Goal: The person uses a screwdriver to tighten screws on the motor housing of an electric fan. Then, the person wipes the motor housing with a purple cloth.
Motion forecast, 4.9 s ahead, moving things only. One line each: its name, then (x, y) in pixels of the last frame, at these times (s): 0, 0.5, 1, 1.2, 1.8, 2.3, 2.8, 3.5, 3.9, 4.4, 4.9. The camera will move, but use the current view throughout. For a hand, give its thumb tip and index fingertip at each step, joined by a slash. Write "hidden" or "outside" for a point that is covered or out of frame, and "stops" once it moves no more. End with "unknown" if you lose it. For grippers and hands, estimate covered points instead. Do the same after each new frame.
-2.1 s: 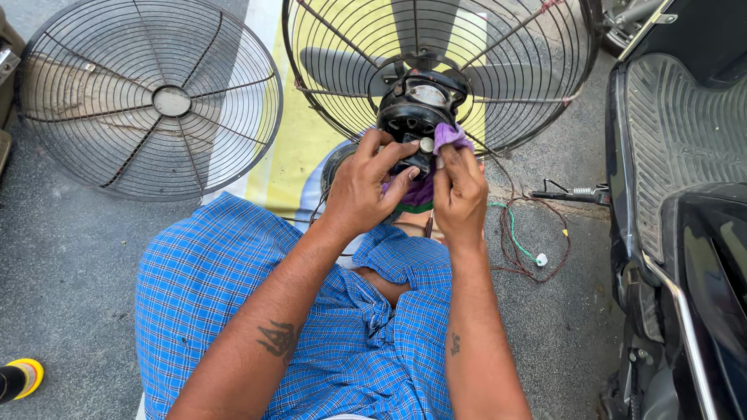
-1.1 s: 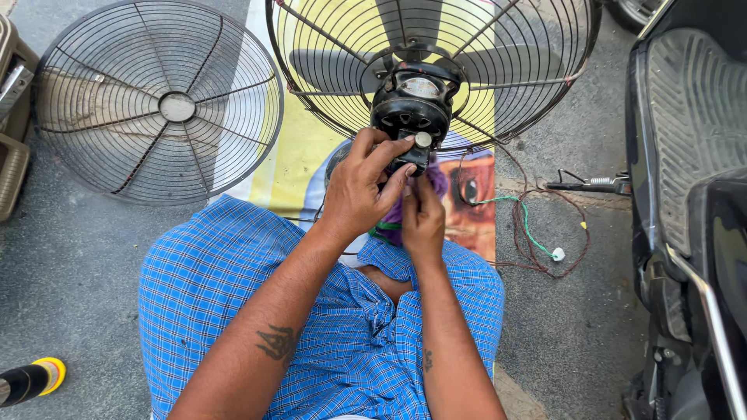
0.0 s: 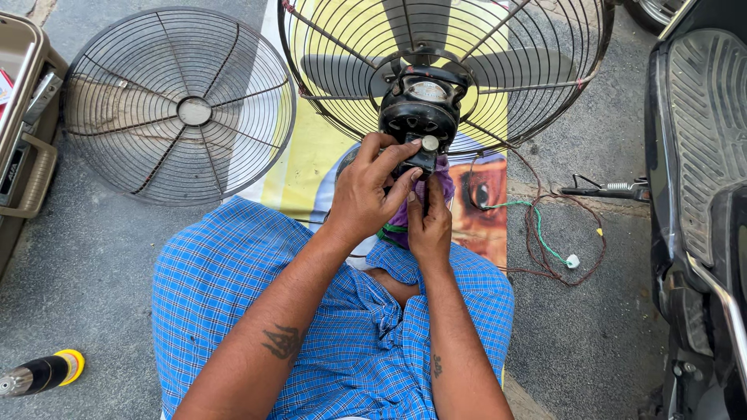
purple cloth with green trim: (423, 196) (423, 197) (440, 169) (437, 155) (453, 154) (376, 213) (309, 127) (369, 131) (366, 128) (360, 137) (358, 133)
black electric fan with rear cage: (426, 89) (428, 87) (427, 86) (426, 87) (418, 80) (409, 81) (414, 86) (425, 92) (423, 89) stops
left hand: (417, 174)/(417, 142) (417, 174)/(417, 141) (419, 174)/(417, 142) (421, 174)/(419, 143) (415, 171)/(417, 140) (385, 218)/(393, 165) (329, 140)/(324, 109) (407, 170)/(399, 133) (404, 166)/(403, 130) (431, 177)/(404, 128) (419, 186)/(398, 136)
right hand: (411, 193)/(428, 172) (411, 193)/(428, 172) (447, 169)/(450, 147) (447, 139)/(441, 120) (450, 162)/(463, 138) (399, 197)/(397, 169) (401, 163)/(438, 135) (401, 160)/(438, 141) (402, 160)/(434, 139) (411, 160)/(435, 140) (401, 161)/(434, 141)

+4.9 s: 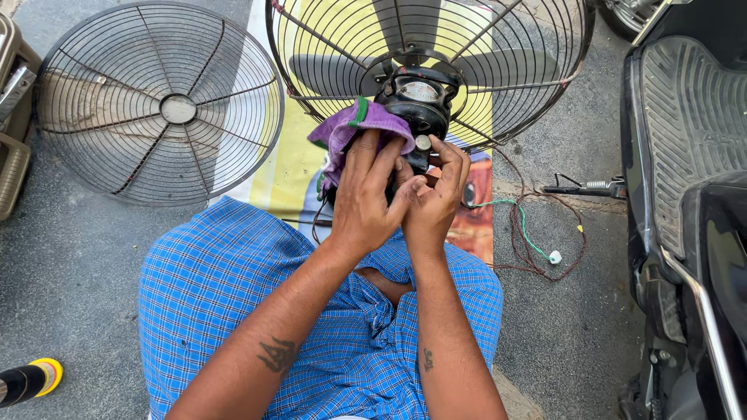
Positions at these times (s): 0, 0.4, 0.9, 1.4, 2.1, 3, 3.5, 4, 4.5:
purple cloth with green trim: (356, 132) (352, 143) (353, 142) (363, 124) (367, 154) (354, 154) (351, 151) (358, 151) (365, 156)
left hand: (417, 184)/(396, 135) (412, 185)/(386, 133) (409, 188)/(384, 135) (428, 192)/(412, 146) (415, 191)/(410, 171) (409, 186)/(400, 165) (402, 186)/(393, 148) (402, 187)/(398, 150) (400, 188)/(400, 147)
right hand: (398, 159)/(431, 140) (396, 159)/(431, 139) (400, 182)/(427, 161) (402, 191)/(416, 178) (436, 173)/(443, 161) (421, 141)/(432, 132) (420, 149)/(429, 142) (393, 207)/(397, 194) (389, 213)/(394, 203)

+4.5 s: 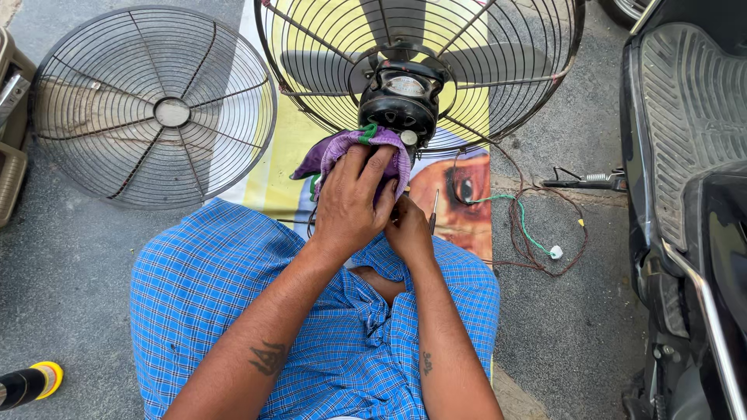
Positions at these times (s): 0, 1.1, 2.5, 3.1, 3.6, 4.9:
purple cloth with green trim: (354, 155) (362, 134) (356, 117) (346, 107) (350, 115) (363, 100)
black electric fan with rear cage: (405, 84) (407, 83) (412, 89) (409, 79) (421, 89) (419, 92)
left hand: (391, 187)/(389, 145) (397, 176)/(394, 136) (370, 115)/(355, 63) (373, 124)/(355, 61) (368, 131)/(352, 72) (393, 121)/(380, 53)
right hand: (384, 213)/(389, 202) (376, 212)/(389, 212) (370, 210)/(378, 202) (364, 213)/(372, 207) (361, 216)/(369, 208) (353, 227)/(360, 216)

